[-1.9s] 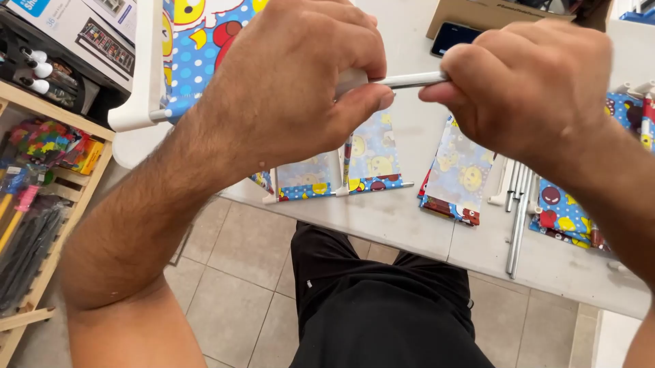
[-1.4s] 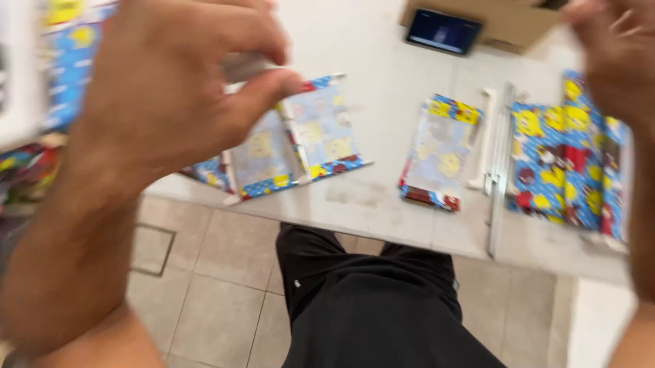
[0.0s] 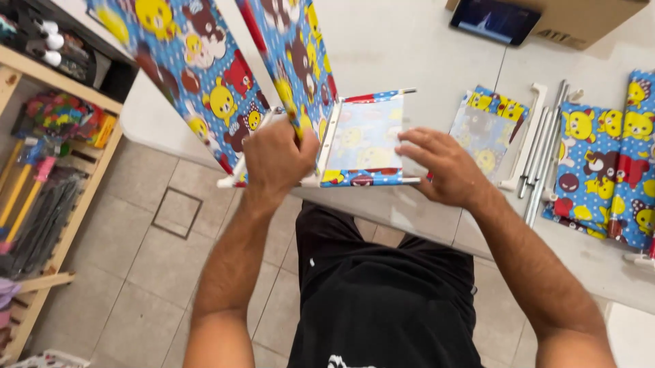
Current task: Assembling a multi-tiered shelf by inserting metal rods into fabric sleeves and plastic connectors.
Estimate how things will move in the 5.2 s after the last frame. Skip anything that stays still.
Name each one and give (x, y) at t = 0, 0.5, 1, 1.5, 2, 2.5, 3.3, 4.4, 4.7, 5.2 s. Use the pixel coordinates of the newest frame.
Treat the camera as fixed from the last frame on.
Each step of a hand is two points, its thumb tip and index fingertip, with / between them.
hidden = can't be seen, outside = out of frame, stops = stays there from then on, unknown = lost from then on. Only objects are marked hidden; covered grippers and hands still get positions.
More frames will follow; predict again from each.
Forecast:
cartoon-print fabric shelf frame: (246, 102) (258, 87) (271, 80) (270, 79) (265, 72) (258, 70) (267, 82) (271, 77) (270, 75) (213, 85)
small cartoon-print fabric sleeve: (366, 138) (347, 160) (357, 153) (357, 144) (412, 135) (492, 144) (481, 138) stops
short metal rod: (407, 181) (394, 161) (407, 137) (408, 120) (356, 113) (367, 109) (356, 148) (361, 149) (362, 151) (522, 85)
short metal rod: (407, 91) hidden hidden hidden (350, 157) (355, 155) (358, 177) (370, 176) (369, 178) (340, 162)
short metal rod: hidden hidden (374, 12) (366, 4) (361, 0) (358, 7) (352, 19) (356, 16) (356, 17) (292, 16)
fabric shelf tier with white connectors: (292, 61) (312, 70) (322, 58) (318, 60) (317, 60) (309, 68) (320, 69) (330, 59) (330, 56) (275, 81)
left hand: (311, 134)/(298, 147) (291, 94)/(282, 104) (319, 79)/(294, 94) (309, 135)/(295, 125) (309, 126)/(295, 121) (301, 125)/(279, 121) (339, 152)/(324, 151) (353, 156)/(336, 148) (353, 158)/(336, 150) (306, 142)/(290, 139)
right hand: (400, 180)/(397, 152) (381, 160)/(376, 161) (376, 156)/(369, 147) (376, 152)/(372, 149) (423, 150)/(418, 147) (506, 155)/(508, 150) (365, 153)/(380, 151) (373, 150)/(397, 159) (377, 153)/(394, 157) (514, 98)/(527, 116)

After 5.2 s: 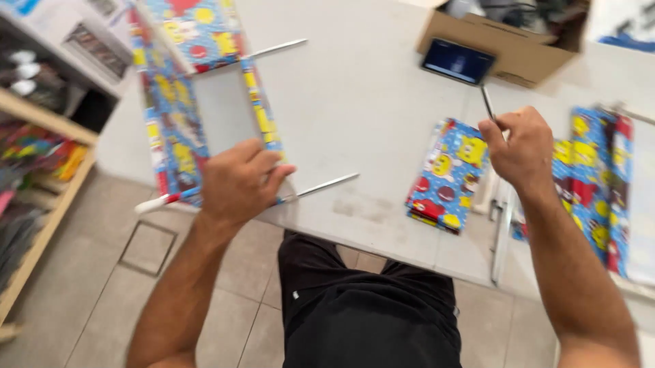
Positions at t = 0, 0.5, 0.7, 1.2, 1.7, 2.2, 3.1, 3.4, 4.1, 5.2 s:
cartoon-print fabric shelf frame: (200, 112) (231, 105) (222, 108) (182, 82) (188, 81) (128, 33) (240, 66) (214, 91) (220, 79) (251, 84)
short metal rod: (491, 110) (509, 171) (505, 170) (484, 167) (484, 167) (484, 167) hidden hidden hidden hidden
short metal rod: (327, 185) (346, 186) (352, 187) (337, 198) (360, 141) (448, 74) (497, 162) hidden hidden hidden
short metal rod: (278, 48) (324, 45) (311, 54) (333, 98) (332, 116) (332, 135) (378, 177) (366, 181) (340, 198) (359, 202)
fabric shelf tier with white connectors: (261, 107) (284, 104) (286, 105) (291, 116) (295, 61) (251, 40) (319, 81) (306, 94) (282, 65) (318, 75)
left hand: (294, 166)/(278, 164) (299, 165)/(269, 163) (307, 151)/(266, 152) (320, 137)/(294, 86) (334, 152)/(312, 129) (272, 99)/(247, 89) (297, 140)/(282, 136) (328, 194)/(314, 181) (326, 184)/(310, 174) (340, 190)/(320, 183)
right hand: (485, 122)/(497, 138) (514, 150)/(530, 143) (441, 175)/(444, 156) (349, 200)/(369, 195) (370, 145)/(413, 161) (449, 72)/(489, 76) (490, 155)/(499, 150) (388, 195)/(387, 179) (347, 182)/(366, 181) (368, 180)/(387, 180)

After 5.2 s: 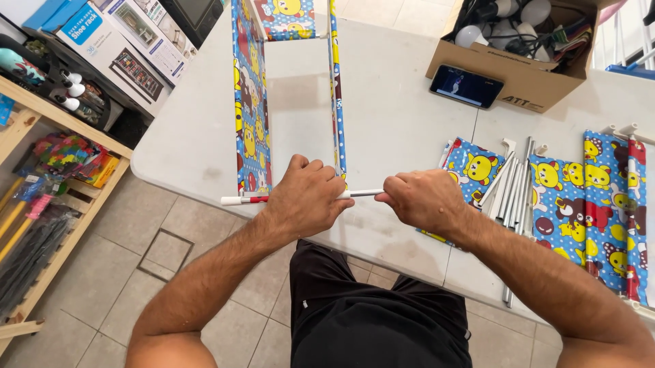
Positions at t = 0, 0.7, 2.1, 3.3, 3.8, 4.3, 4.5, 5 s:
cartoon-print fabric shelf frame: (278, 102) (285, 104) (287, 107) (290, 111) (279, 114) stops
short metal rod: (368, 192) (369, 203) (369, 186) (370, 179) (523, 136) (517, 168) hidden hidden
fabric shelf tier with white connectors: (337, 97) (345, 98) (343, 94) (346, 101) (331, 122) stops
left hand: (352, 201)/(334, 195) (360, 206)/(340, 199) (366, 185)/(345, 182) (362, 187)/(339, 186) (340, 179)/(315, 180) (336, 180)/(310, 183) stops
right hand: (379, 193)/(397, 194) (377, 194)/(399, 215) (379, 176)/(407, 192) (388, 183)/(402, 184) (502, 154)/(505, 164) (502, 175)/(515, 181) (482, 176)/(500, 194) (483, 183)/(505, 193)

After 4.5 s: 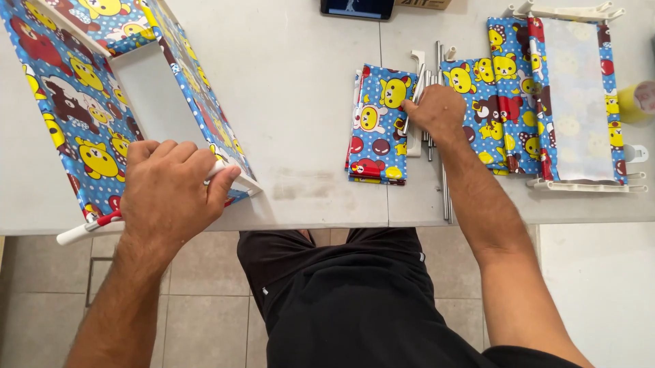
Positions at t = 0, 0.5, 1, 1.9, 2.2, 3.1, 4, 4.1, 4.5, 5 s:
cartoon-print fabric shelf frame: (118, 107) (113, 113) (108, 116) (141, 140) (140, 141) (73, 158) (65, 142) (69, 143) (67, 137) (57, 129)
fabric shelf tier with white connectors: (200, 92) (198, 93) (198, 97) (215, 101) (218, 101) (204, 103) (184, 76) (187, 78) (183, 70) (165, 55)
left hand: (235, 167)/(203, 183) (236, 169)/(204, 183) (231, 176)/(203, 178) (225, 223)/(214, 232) (232, 222)/(221, 223) (192, 238)/(194, 223) (183, 212)/(192, 178) (182, 209)/(191, 176) (171, 206)/(179, 176) (175, 235)/(176, 221)
right hand: (402, 99)/(423, 113) (404, 107)/(428, 111) (359, 133)/(370, 130) (222, 244)/(236, 222) (239, 236)/(237, 219) (162, 168)/(166, 79) (212, 214)/(230, 205) (214, 211)/(222, 201) (218, 206)/(221, 198) (190, 164)/(196, 166)

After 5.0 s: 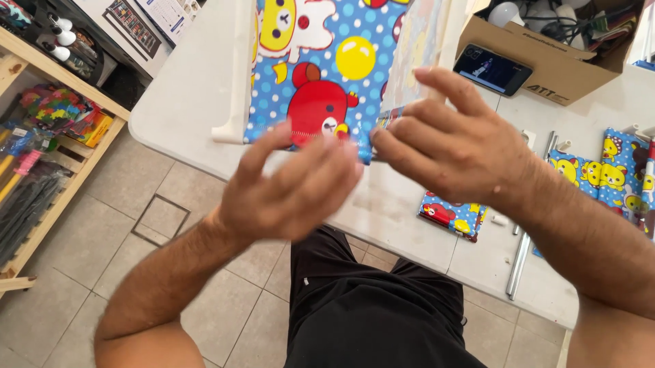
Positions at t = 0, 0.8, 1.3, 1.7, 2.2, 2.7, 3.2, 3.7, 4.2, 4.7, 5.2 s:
cartoon-print fabric shelf frame: (322, 77) (342, 91) (338, 107) (309, 103) (316, 110) (318, 110) (321, 104) (319, 95) (306, 89) (320, 82) (315, 77)
fabric shelf tier with white connectors: (420, 56) (448, 95) (435, 83) (388, 97) (381, 96) (385, 87) (399, 86) (414, 62) (445, 74) (467, 67) (472, 69)
small cartoon-print fabric sleeve: hidden (343, 155) (337, 170) (314, 192) (317, 205) (317, 196) (316, 184) (316, 169) (308, 89) (321, 81) (315, 77)
left hand: (345, 182)/(354, 171) (313, 183)/(292, 195) (298, 157)/(288, 157) (268, 153)/(259, 141) (288, 153)/(272, 135) (358, 209)/(339, 201) (343, 204)/(348, 192) (359, 242)/(363, 216) (344, 194)/(366, 173) (362, 202)/(374, 173) (360, 197)/(371, 168)
right hand: (385, 135)/(383, 138) (443, 122)/(491, 48) (359, 221)/(365, 207) (344, 210)/(355, 194) (345, 210)/(352, 200) (350, 215)/(362, 203) (367, 211)/(363, 204) (384, 163)/(379, 145) (412, 123)/(428, 83) (355, 220)/(382, 206) (375, 200)/(379, 201)

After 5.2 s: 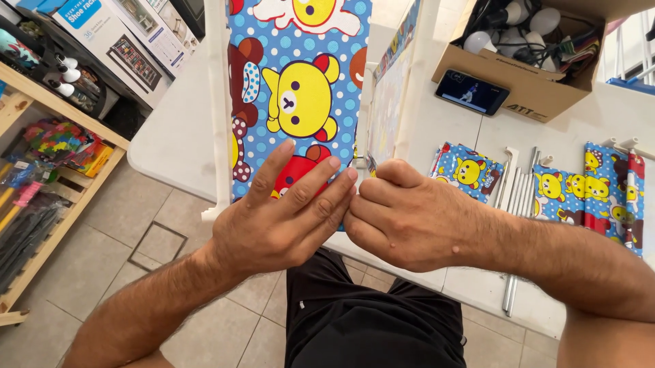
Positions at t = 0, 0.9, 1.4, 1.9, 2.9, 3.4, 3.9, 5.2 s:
cartoon-print fabric shelf frame: (297, 102) (258, 76) (277, 96) (294, 112) (298, 156) (299, 159) (304, 156) (327, 152)
fabric shelf tier with white connectors: (396, 97) (542, 126) outside outside (643, 239) stops
small cartoon-print fabric sleeve: (297, 102) (236, 46) (248, 108) (258, 159) (334, 222) (408, 233) (456, 200) (466, 186)
left hand: (342, 210)/(353, 184) (237, 96)/(277, 90) unknown
right hand: (357, 213)/(363, 214) (555, 178)/(544, 179) outside (587, 282)/(613, 286) (369, 229)/(367, 231) (428, 227)/(418, 228) (479, 200)/(480, 193) (367, 238)/(398, 255)

